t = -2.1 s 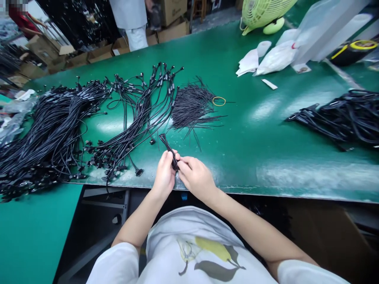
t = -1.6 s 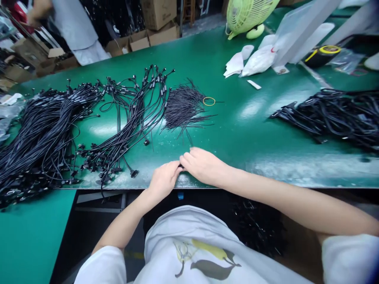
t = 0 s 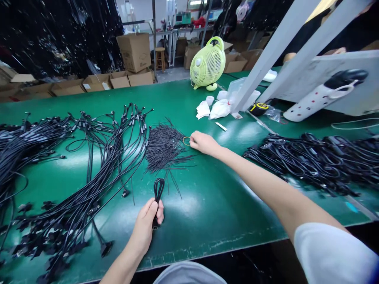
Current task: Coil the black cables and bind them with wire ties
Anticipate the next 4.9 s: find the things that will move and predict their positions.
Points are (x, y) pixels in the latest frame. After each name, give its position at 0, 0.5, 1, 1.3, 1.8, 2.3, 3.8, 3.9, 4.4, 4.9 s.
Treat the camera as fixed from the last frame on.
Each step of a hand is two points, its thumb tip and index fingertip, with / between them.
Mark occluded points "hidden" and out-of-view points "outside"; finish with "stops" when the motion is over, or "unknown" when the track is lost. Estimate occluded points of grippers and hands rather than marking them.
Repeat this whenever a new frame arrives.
black cable: (158, 199) (158, 199) (157, 198) (157, 199) (159, 199) (173, 211) (176, 210) (164, 246) (172, 242) (189, 241)
yellow rubber band: (187, 141) (195, 134) (196, 142) (196, 143) hidden hidden hidden hidden (215, 134) (215, 134)
black wire tie: hidden hidden hidden hidden (193, 147) (178, 223) hidden hidden hidden hidden
left hand: (159, 199)/(162, 208) (159, 199)/(162, 207) (160, 200)/(162, 206) (160, 200)/(162, 206) (161, 201)/(162, 206) (176, 219)/(180, 208) (163, 241)/(179, 242) (153, 223)/(175, 230) (169, 244)/(184, 248) (182, 261)/(191, 247)
right hand: (192, 140)/(193, 141) (199, 134)/(198, 136) (199, 137)/(201, 137) (200, 138)/(203, 140) (198, 146)/(199, 147) (181, 222)/(177, 223) (175, 223)/(183, 232) (171, 246)/(177, 255) (180, 246)/(183, 251) (180, 254)/(184, 256)

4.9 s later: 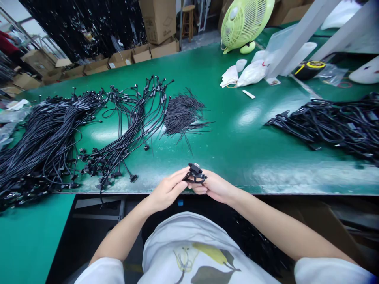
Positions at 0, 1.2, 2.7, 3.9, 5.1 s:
black cable: (195, 174) (176, 159) (191, 174) (189, 181) (184, 167)
left hand: (187, 182)/(196, 177) (166, 146)/(178, 146) (182, 154)/(184, 154) (183, 164)/(189, 160) (188, 170)/(185, 165)
right hand: (186, 179)/(190, 184) (184, 167)/(178, 155) (190, 157)/(183, 153) (190, 163)/(184, 165) (190, 165)/(183, 164)

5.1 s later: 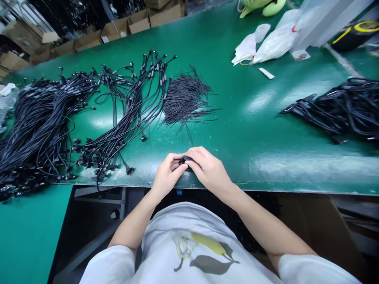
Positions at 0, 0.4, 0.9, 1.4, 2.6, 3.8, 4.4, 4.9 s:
black cable: (183, 161) (186, 160) (188, 171) (185, 164) (180, 172) (178, 175) (180, 182) (179, 162)
left hand: (188, 165)/(184, 158) (189, 165)/(184, 156) (183, 164)/(183, 156) (179, 156)/(185, 148) (176, 164)/(180, 158) (178, 165)/(186, 164) (183, 171)/(183, 170) (172, 158)/(178, 147)
right hand: (189, 160)/(182, 157) (188, 160)/(185, 157) (188, 161)/(183, 157) (188, 154)/(184, 151) (184, 163)/(183, 160) (184, 171)/(187, 166) (186, 168)/(186, 162) (177, 173)/(178, 152)

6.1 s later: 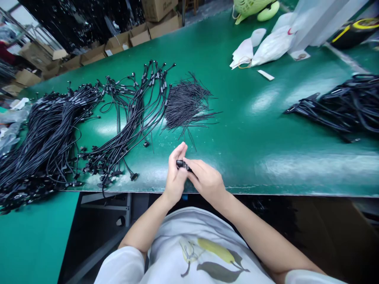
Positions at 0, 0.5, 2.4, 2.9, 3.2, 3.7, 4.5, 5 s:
black cable: hidden hidden (126, 146) (126, 106) (122, 146) (157, 150) (180, 156) (189, 181)
left hand: (184, 166)/(183, 148) (183, 161)/(184, 148) (125, 154)/(128, 152) (84, 178)/(92, 183) (115, 165)/(120, 160) (124, 160)/(135, 159) (174, 167)/(184, 181) (191, 189)/(188, 202)
right hand: (187, 172)/(181, 162) (182, 172)/(181, 157) (223, 116)/(215, 106) outside/(160, 12) (205, 130)/(209, 136) (227, 139)/(220, 141) (189, 151)/(189, 164) (194, 161)/(184, 163)

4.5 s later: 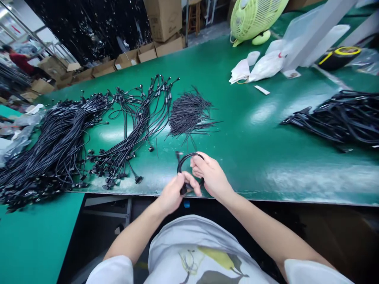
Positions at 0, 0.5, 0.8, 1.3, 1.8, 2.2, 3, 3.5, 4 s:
black cable: (185, 160) (193, 184) (197, 184) (202, 183) (197, 186) (191, 176) (182, 159) (191, 166) (188, 172)
black wire tie: hidden hidden hidden hidden hidden hidden (214, 121) (197, 169) (181, 172)
left hand: (179, 170)/(188, 184) (195, 191)/(191, 206) (194, 182)/(205, 200) (205, 183)/(211, 194) (199, 183)/(199, 192) (198, 184)/(195, 192) (182, 159)/(186, 167) (192, 168)/(195, 164) (188, 174)/(194, 174)
right hand: (193, 156)/(193, 168) (198, 163)/(188, 167) (202, 150)/(184, 164) (200, 145)/(186, 162) (205, 186)/(193, 179) (205, 181)/(209, 186) (219, 117)/(220, 119) (207, 169)/(202, 168) (195, 183)/(192, 181)

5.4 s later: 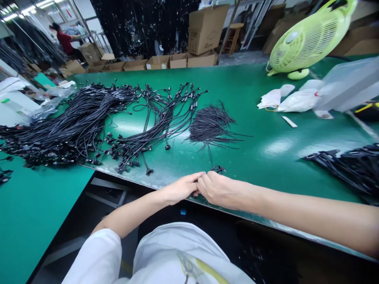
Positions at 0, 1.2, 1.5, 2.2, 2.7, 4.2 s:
black cable: (213, 172) (218, 162) (214, 166) (204, 177) (210, 182) (210, 167)
black wire tie: hidden (217, 165) (213, 170) (204, 181) hidden hidden
left hand: (202, 190)/(212, 180) (206, 182)/(208, 186) (208, 181)/(216, 195) (205, 187)/(211, 189) (202, 181)/(210, 174) (214, 167)/(219, 161)
right hand: (205, 185)/(208, 188) (219, 169)/(219, 179) (201, 182)/(202, 191) (206, 179)/(210, 193) (206, 184)/(206, 174) (208, 174)/(212, 173)

